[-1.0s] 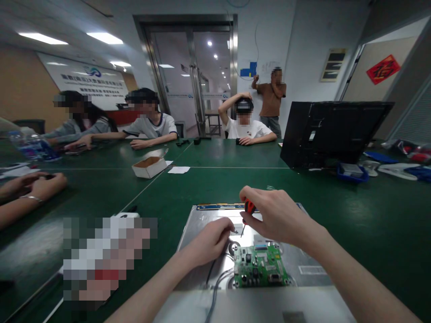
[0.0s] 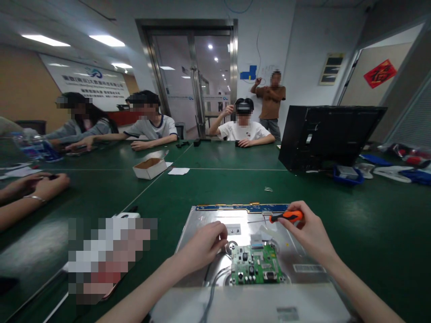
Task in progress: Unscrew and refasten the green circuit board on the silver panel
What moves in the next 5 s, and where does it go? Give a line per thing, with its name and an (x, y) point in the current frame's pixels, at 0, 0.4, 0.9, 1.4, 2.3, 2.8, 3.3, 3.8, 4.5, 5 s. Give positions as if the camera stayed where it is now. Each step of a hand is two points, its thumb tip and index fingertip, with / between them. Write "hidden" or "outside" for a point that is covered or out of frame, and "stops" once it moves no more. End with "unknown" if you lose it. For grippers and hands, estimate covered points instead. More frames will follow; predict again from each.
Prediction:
orange and black screwdriver: (280, 218) (276, 224) (260, 226) (261, 226) (240, 229) (236, 243) (234, 246) (234, 249) (234, 251) (235, 253)
left hand: (224, 242)/(224, 244) (227, 273)/(233, 272) (234, 283)/(235, 283) (234, 293)/(237, 291) (236, 288)/(234, 284) (230, 287)/(235, 284) (230, 287)/(235, 281) (229, 287)/(234, 282) (231, 285)/(234, 283) (230, 283)/(229, 283)
right hand: (279, 217)/(286, 213) (277, 221)/(284, 213) (259, 223)/(264, 209) (261, 226)/(266, 215) (237, 238)/(232, 217) (237, 252)/(227, 236) (237, 256)/(225, 240) (236, 258)/(225, 247) (233, 261)/(226, 249) (235, 265)/(229, 253)

